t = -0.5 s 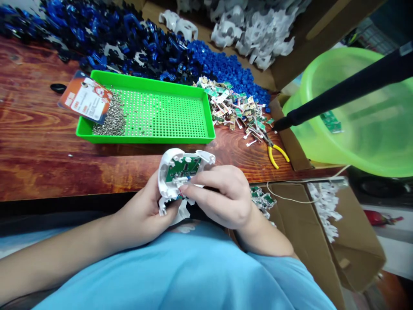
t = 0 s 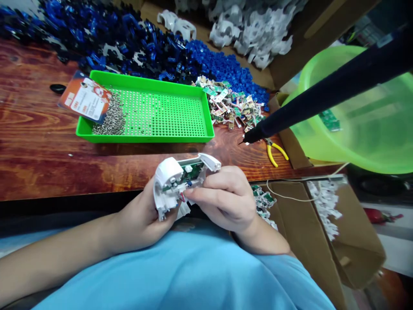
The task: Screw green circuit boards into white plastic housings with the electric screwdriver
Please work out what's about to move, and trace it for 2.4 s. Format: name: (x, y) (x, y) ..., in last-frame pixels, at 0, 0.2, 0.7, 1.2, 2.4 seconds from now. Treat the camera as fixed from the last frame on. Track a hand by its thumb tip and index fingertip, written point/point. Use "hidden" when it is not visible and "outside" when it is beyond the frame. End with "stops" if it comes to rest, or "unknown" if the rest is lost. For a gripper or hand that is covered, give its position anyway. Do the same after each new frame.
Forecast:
white plastic housing with circuit boards: (179, 183) (179, 184) (178, 186) (182, 185) (190, 201)
left hand: (176, 203)/(186, 168) (177, 206)/(186, 171) (175, 207)/(190, 181) (171, 206)/(185, 190) (172, 213)/(191, 196)
right hand: (195, 196)/(187, 194) (196, 197)/(186, 196) (192, 195)/(185, 195) (193, 193)/(186, 197) (184, 208)/(193, 190)

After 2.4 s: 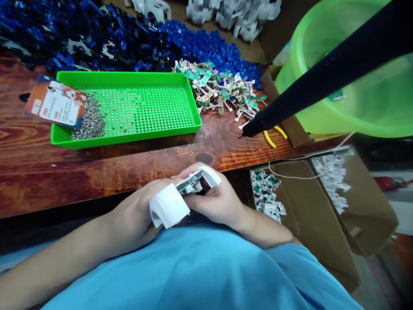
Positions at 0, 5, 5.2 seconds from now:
white plastic housing: hidden (147, 147) (163, 172)
large green circuit board: hidden (238, 138) (207, 152)
left hand: (167, 209)/(181, 191) (149, 106)/(151, 104) (162, 132)/(171, 129)
right hand: (172, 203)/(182, 184) (244, 145)/(261, 119) (219, 154)/(223, 137)

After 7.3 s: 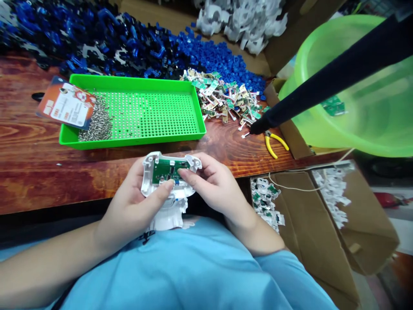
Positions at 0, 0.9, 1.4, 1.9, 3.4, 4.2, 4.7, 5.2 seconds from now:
white plastic housing: (169, 191) (152, 183) (145, 179) (146, 178) (159, 177) (165, 179) (172, 177) (172, 177)
large green circuit board: (170, 171) (160, 157) (153, 152) (155, 153) (155, 156) (160, 159) (169, 157) (169, 157)
left hand: (175, 181)/(167, 160) (166, 163)/(166, 150) (153, 170)/(162, 157) (153, 161)/(164, 154) (171, 196)/(169, 152) (167, 184)/(173, 164) unknown
right hand: (181, 171)/(180, 166) (181, 130)/(187, 110) unknown

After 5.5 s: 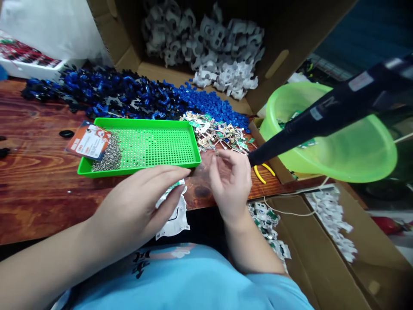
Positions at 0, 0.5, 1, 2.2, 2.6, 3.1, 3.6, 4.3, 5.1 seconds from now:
narrow green circuit board with wire: (216, 155) (191, 171) (186, 183) (210, 168) (203, 169) (208, 168) (208, 161) (223, 156) (225, 157)
black and blue plastic bracket: hidden hidden hidden hidden hidden (166, 133) (193, 177) (201, 176) (208, 176)
left hand: (182, 190)/(190, 173) (189, 181)/(191, 167) (181, 187)/(179, 176) (154, 107)/(146, 105) (149, 82)/(141, 90) (167, 117)/(162, 120) (161, 165)/(164, 156) (195, 183)/(189, 181) (202, 181)/(198, 182)
right hand: (214, 161)/(216, 151) (195, 195)/(203, 182) (192, 191)/(194, 180) (210, 174)/(210, 170) (209, 176)/(208, 171) (213, 174)/(215, 166) (210, 169)/(213, 161) (226, 162)/(227, 156) (228, 164)/(228, 158)

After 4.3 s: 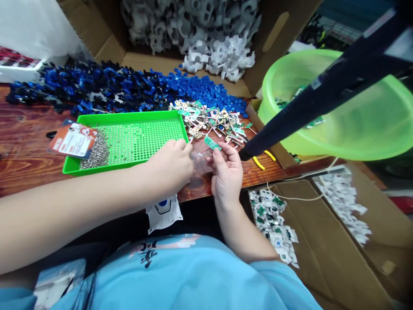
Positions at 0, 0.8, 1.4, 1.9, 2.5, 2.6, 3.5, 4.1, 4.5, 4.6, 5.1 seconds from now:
narrow green circuit board with wire: (213, 144) (215, 145) (189, 166) (171, 171) (165, 182) (167, 184) (174, 188) (170, 186) (166, 186) (166, 186) (164, 183)
black and blue plastic bracket: (190, 167) (199, 166) (177, 188) (162, 191) (157, 194) (159, 195) (168, 196) (167, 195) (163, 195) stops
left hand: (187, 174)/(181, 173) (193, 172)/(190, 174) (178, 195)/(180, 188) (166, 199)/(167, 183) (161, 190)/(163, 180) (163, 192)/(165, 181) (169, 196)/(173, 185) (167, 193)/(168, 182) (166, 190)/(166, 182) (165, 189)/(165, 182) (166, 186)/(160, 177)
right hand: (215, 150)/(218, 144) (217, 151)/(219, 146) (194, 176)/(196, 164) (180, 184)/(178, 170) (174, 192)/(169, 181) (176, 194)/(171, 182) (182, 198)/(180, 187) (179, 198)/(173, 189) (178, 200)/(171, 192) (177, 199)/(170, 190) (166, 207)/(167, 182)

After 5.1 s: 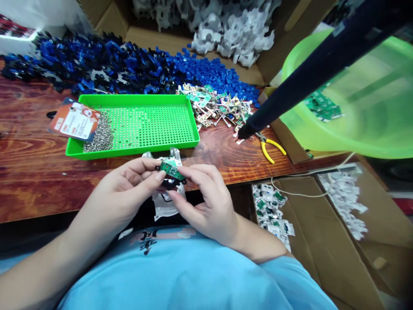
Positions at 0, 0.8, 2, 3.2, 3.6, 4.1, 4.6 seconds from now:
dark electric screwdriver: (313, 71) (313, 71) (313, 71) (313, 71) (313, 71) (313, 71) (296, 102)
white plastic housing: (167, 187) (167, 187) (164, 183) (161, 181) (164, 186) (162, 185) (153, 183)
narrow green circuit board with wire: (172, 171) (166, 146) (164, 194) (162, 196) (166, 199) (162, 196) (154, 192)
black and blue plastic bracket: (171, 181) (166, 152) (165, 201) (162, 201) (166, 203) (164, 202) (154, 198)
left hand: (174, 173)/(168, 164) (146, 208)/(149, 186) (173, 219)/(172, 181) (164, 202)/(167, 183) (170, 211)/(170, 188) (171, 211)/(176, 188) (162, 193)/(167, 195)
right hand: (174, 195)/(176, 170) (174, 167)/(172, 146) (179, 209)/(169, 191) (168, 205)/(167, 188) (176, 200)/(169, 194) (171, 200)/(168, 192) (265, 105)/(262, 75)

